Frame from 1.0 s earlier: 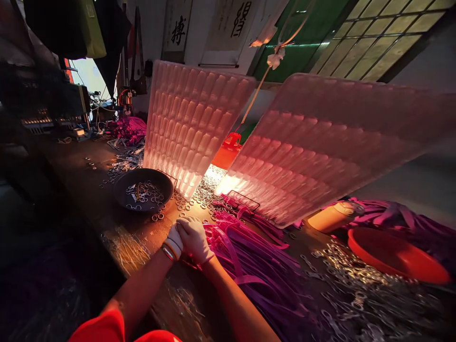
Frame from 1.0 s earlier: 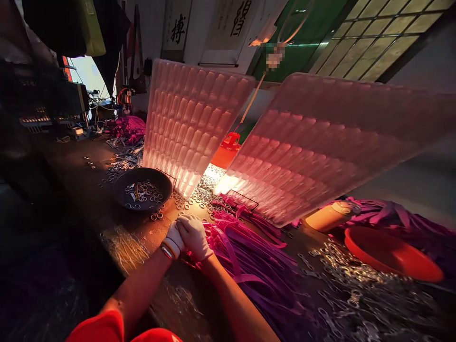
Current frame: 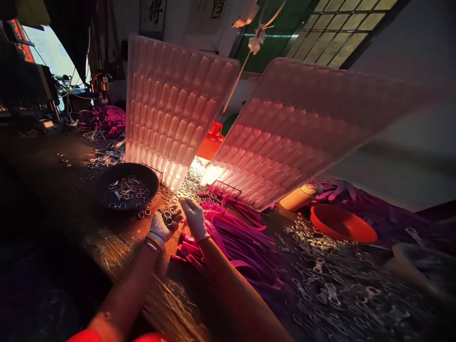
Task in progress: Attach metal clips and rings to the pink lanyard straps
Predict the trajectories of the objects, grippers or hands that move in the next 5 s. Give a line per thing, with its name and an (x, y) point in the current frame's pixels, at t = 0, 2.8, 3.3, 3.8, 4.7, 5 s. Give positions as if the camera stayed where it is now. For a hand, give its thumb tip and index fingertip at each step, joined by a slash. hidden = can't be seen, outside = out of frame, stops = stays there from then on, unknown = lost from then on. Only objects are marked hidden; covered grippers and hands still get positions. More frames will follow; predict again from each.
bunch of metal rings: (170, 219) hidden hidden (186, 225) (184, 196) (185, 237)
right hand: (182, 201)/(175, 201) (162, 216)/(159, 212) (171, 214)/(165, 209) (203, 214)/(201, 204) (200, 205)/(196, 204) (197, 236)/(195, 241)

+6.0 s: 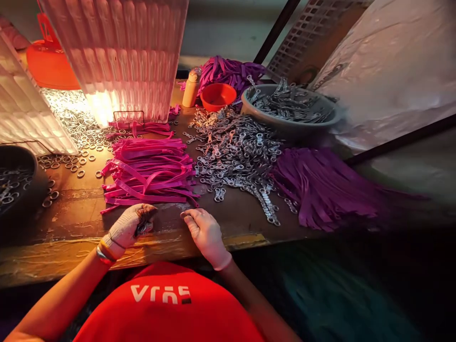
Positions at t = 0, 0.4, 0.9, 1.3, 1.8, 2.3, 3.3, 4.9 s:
bunch of metal rings: (145, 226) (131, 224) (83, 207) (114, 225) (137, 233) (148, 227) hidden hidden
pink lanyard strap: hidden (142, 203) (117, 205) (124, 222) (152, 220) (158, 238) (150, 213) (148, 201)
left hand: (156, 210)/(149, 217) (132, 202)/(134, 207) (90, 193)/(89, 193) (121, 210)/(126, 207) (150, 211)/(147, 223) (163, 221)/(159, 228) (128, 207)/(128, 205) unknown
right hand: (186, 216)/(182, 216) (144, 211)/(147, 207) (135, 204)/(134, 204) (134, 239)/(132, 242) (155, 215)/(151, 213) (165, 217)/(161, 210) (162, 229)/(172, 222) (159, 198)/(157, 202)

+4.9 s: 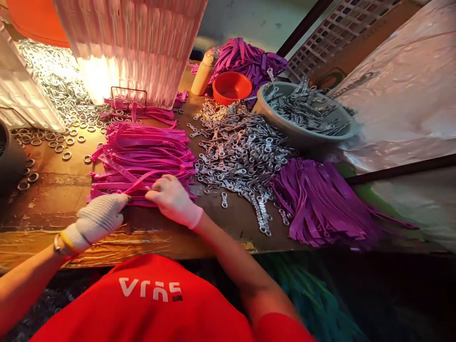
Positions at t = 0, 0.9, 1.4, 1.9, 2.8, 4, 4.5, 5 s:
bunch of metal rings: hidden hidden (133, 221) (141, 233) (145, 223) (142, 224) (151, 222) (149, 223)
pink lanyard strap: (139, 200) (154, 235) stops
pink lanyard strap: hidden (127, 192) (130, 194) (130, 194) (130, 194) (112, 200) (111, 204) (112, 206)
right hand: (152, 195)/(149, 198) (150, 195)/(147, 196) (160, 225)/(152, 210) (150, 223)/(137, 220) (160, 208)/(163, 218) (164, 209)/(161, 204) (166, 209)/(163, 199) (164, 214)/(167, 207)

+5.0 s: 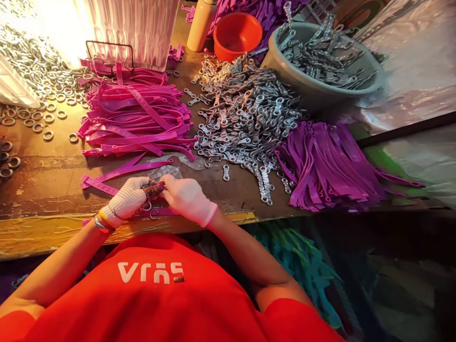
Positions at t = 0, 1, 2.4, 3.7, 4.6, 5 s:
bunch of metal rings: (147, 202) (149, 203) (124, 235) (172, 171) (158, 192) (151, 202)
pink lanyard strap: (105, 188) (106, 189) (117, 196) (98, 192) stops
pink lanyard strap: (133, 169) (133, 169) (133, 169) (133, 169) (112, 194) (121, 194)
left hand: (164, 188)/(158, 195) (165, 190)/(157, 197) (146, 213)/(140, 226) (170, 169)/(170, 165) unknown
right hand: (162, 192)/(165, 185) (159, 193)/(163, 187) (163, 216)/(154, 213) (184, 176)/(178, 170) (157, 194)/(155, 191) (163, 191)/(162, 190)

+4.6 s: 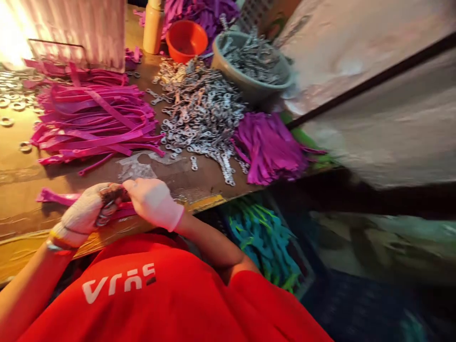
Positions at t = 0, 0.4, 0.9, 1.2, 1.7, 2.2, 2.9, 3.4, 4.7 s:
bunch of metal rings: (132, 192) (126, 203) (122, 208) (122, 207) (121, 212) (123, 205) (113, 208) hidden (94, 208)
pink lanyard strap: (75, 198) (83, 196) (79, 199) (79, 198) (85, 198) (82, 198) (77, 202) (68, 207) (120, 190)
right hand: (131, 194)/(129, 192) (137, 191)/(136, 190) (135, 200)/(139, 196) (140, 206)/(147, 202) (136, 205)/(140, 198) (137, 197)/(138, 197) (136, 197)/(128, 184) (130, 213)/(133, 210) (115, 190)/(123, 196)

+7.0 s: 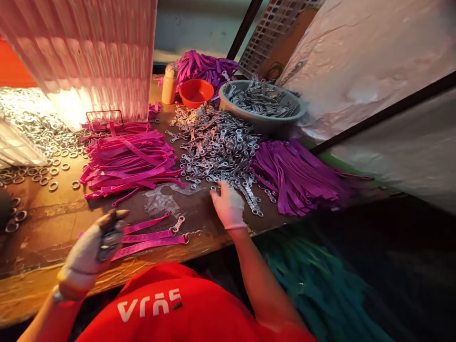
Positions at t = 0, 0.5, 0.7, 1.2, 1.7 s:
pink lanyard strap: (145, 225) (114, 238) stops
right hand: (213, 192)/(215, 185) (170, 222)/(166, 213) (163, 224)/(155, 215) (153, 239)/(144, 233) (152, 225)/(139, 218)

